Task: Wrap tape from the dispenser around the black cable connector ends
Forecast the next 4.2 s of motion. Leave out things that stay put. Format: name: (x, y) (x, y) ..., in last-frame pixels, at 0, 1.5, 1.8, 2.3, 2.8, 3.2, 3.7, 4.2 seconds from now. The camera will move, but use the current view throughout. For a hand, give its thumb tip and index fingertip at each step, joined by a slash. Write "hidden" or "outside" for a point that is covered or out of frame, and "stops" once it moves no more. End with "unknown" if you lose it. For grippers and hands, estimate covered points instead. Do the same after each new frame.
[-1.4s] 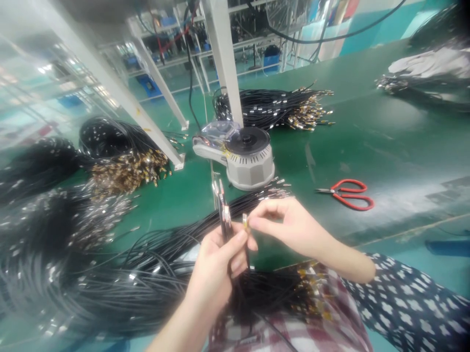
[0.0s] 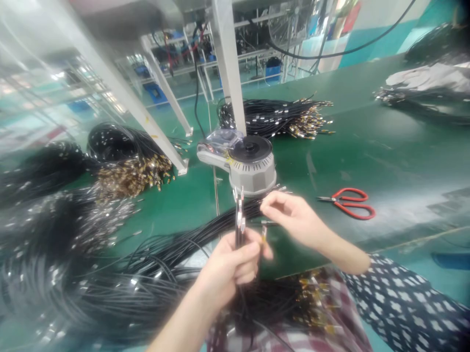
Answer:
bunch of black cables with metal connectors: (240, 238) (210, 232) stops
piece of amber tape: hidden hidden hidden hidden hidden hidden (233, 162) (253, 133)
left hand: (261, 243)/(260, 244) (235, 228)/(228, 237) (234, 228)/(228, 239) (233, 229)/(229, 239) (234, 228)/(227, 238) stops
right hand: (262, 209)/(265, 215) (230, 166)/(226, 169) (227, 158)/(223, 161) (230, 158)/(223, 148) (250, 115)/(240, 105) (236, 157)/(224, 159) (233, 155)/(220, 155) (256, 127)/(234, 123)

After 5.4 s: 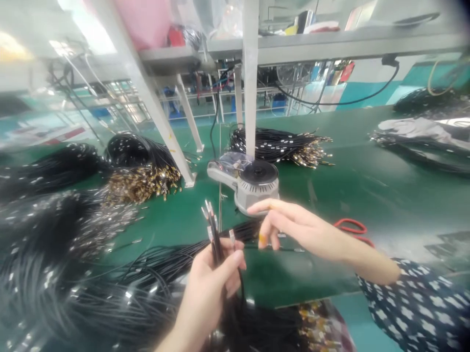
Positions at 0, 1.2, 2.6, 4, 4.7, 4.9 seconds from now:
bunch of black cables with metal connectors: (217, 250) (235, 254) (232, 248) (239, 252) stops
piece of amber tape: (262, 239) (256, 250) (249, 255) (252, 255) (252, 253) (250, 251)
piece of amber tape: (273, 205) (280, 237) (274, 240) (269, 234) stops
left hand: (245, 249)/(239, 249) (256, 258)/(250, 249) (247, 252)/(253, 245) (256, 256)/(255, 270) (257, 256)/(253, 264) (255, 255)/(256, 268)
right hand: (265, 215)/(248, 217) (259, 255)/(264, 259) (250, 252)/(261, 264) (252, 254)/(258, 256) (251, 253)/(254, 255) (252, 248)/(254, 253)

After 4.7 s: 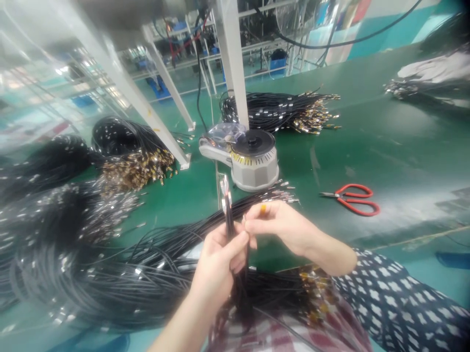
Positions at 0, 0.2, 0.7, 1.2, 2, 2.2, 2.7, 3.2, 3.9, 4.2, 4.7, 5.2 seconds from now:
bunch of black cables with metal connectors: (230, 225) (231, 225) (230, 222) (220, 223) (228, 224) (228, 226) (236, 221) (234, 226) (236, 221) (245, 222) (251, 225) (225, 245)
piece of amber tape: (245, 227) (243, 225) (246, 223) (235, 218) (245, 222) (248, 221) (255, 215) (253, 220) (267, 219) (290, 235) hidden hidden
piece of amber tape: (264, 208) (261, 207) (265, 205) (281, 199) (263, 202) (263, 202) (270, 198) (270, 196) (282, 197) (312, 190) (284, 196) (271, 231)
left hand: (251, 229)/(248, 237) (249, 228)/(250, 241) (248, 225)/(249, 240) (240, 220)/(241, 231) (251, 228)/(246, 232) (252, 229)/(245, 232) (258, 222)/(252, 226) (255, 225)/(255, 232) (253, 220)/(254, 217) (261, 224)/(264, 224) (264, 225)/(266, 233) (258, 243)/(255, 240)
right hand: (244, 228)/(248, 229) (244, 223)/(248, 227) (245, 221)/(253, 226) (264, 217)/(268, 221) (242, 225)/(248, 224) (243, 225)/(252, 224) (253, 216)/(261, 221) (248, 210)/(256, 216) (268, 212)/(273, 219) (289, 210)/(287, 202) (258, 213)/(269, 213) (259, 266)/(265, 258)

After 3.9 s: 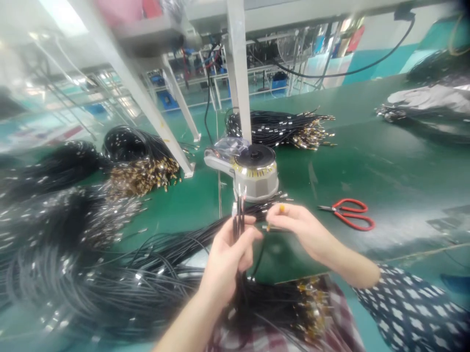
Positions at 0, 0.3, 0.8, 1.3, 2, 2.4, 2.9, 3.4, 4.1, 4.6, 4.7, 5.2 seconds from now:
bunch of black cables with metal connectors: (239, 229) (247, 231) (252, 233) (227, 251) (255, 251) (256, 240) (257, 240) (260, 241) (254, 245) (256, 246) (256, 246) (254, 239)
piece of amber tape: (268, 228) (289, 244) hidden hidden hidden hidden hidden hidden hidden hidden hidden hidden
piece of amber tape: (282, 208) (310, 202) (284, 207) (271, 239) hidden hidden (281, 238) (277, 228) (270, 242) (270, 243) (270, 243) (270, 239)
left hand: (255, 228)/(255, 226) (262, 232)/(264, 233) (264, 234)/(266, 242) (259, 250)/(255, 248) (278, 256)/(277, 260) (278, 248)/(269, 253) (275, 251)/(268, 241) (278, 255)/(277, 250) (278, 255)/(272, 238) (279, 254)/(273, 239) (277, 253)/(272, 238) (268, 241)/(267, 237)
right hand: (268, 222)/(273, 228) (288, 221)/(287, 213) (260, 221)/(270, 222) (259, 272)/(265, 267) (291, 288)/(291, 291) (282, 285)/(263, 227) (280, 241)/(287, 237) (282, 232)/(280, 228) (275, 245)/(278, 232) stops

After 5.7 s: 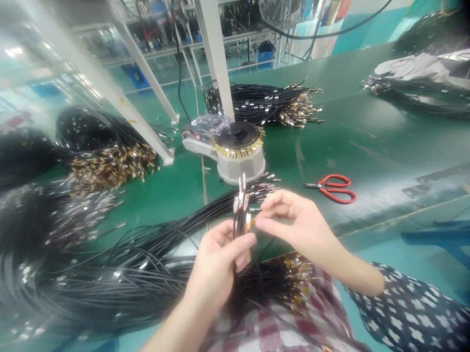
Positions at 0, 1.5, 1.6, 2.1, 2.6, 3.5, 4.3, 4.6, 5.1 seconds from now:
bunch of black cables with metal connectors: (239, 225) (243, 231) (243, 230) (239, 221) (245, 221) (242, 225) (222, 222) (221, 219) (221, 218)
piece of amber tape: (249, 226) (250, 227) (250, 227) (280, 229) stops
left hand: (258, 235)/(251, 230) (258, 233)/(257, 238) (258, 232)/(258, 238) (251, 222)/(256, 227) (256, 225)/(252, 229) (250, 216)/(253, 219) (248, 213)/(242, 223) (245, 211)/(241, 224) (244, 210)/(240, 221)
right hand: (256, 223)/(264, 212) (253, 228)/(264, 211) (252, 226)/(263, 211) (264, 201)/(263, 200) (249, 206)/(245, 198) (248, 208)/(251, 212) (260, 151)/(259, 157) (257, 122)/(259, 133) (260, 125)/(262, 128)

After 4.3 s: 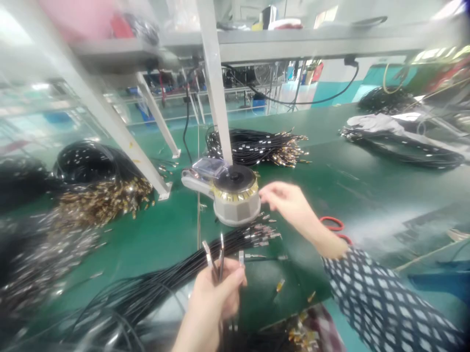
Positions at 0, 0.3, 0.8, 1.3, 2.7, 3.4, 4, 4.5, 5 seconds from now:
bunch of black cables with metal connectors: (218, 277) (217, 272) (217, 271) (216, 272) (210, 295) (211, 294) (212, 286) stops
piece of amber tape: hidden hidden (258, 177) (259, 181) (240, 271) (238, 270) (233, 270) (233, 270) (235, 276)
left hand: (247, 266)/(239, 278) (243, 263)/(238, 277) (242, 263)/(237, 273) (243, 264)/(237, 274) (241, 280)/(234, 268) (238, 273)/(235, 267) (239, 277)/(231, 286) (237, 277)/(232, 285) (237, 275)/(235, 285)
right hand: (258, 197)/(256, 202) (254, 167)/(256, 175) (257, 170)/(259, 172) (262, 170)/(264, 167) (242, 277)/(248, 278) (241, 271)/(246, 278) (242, 267)/(238, 273) (237, 270)/(240, 274) (236, 274)/(242, 286)

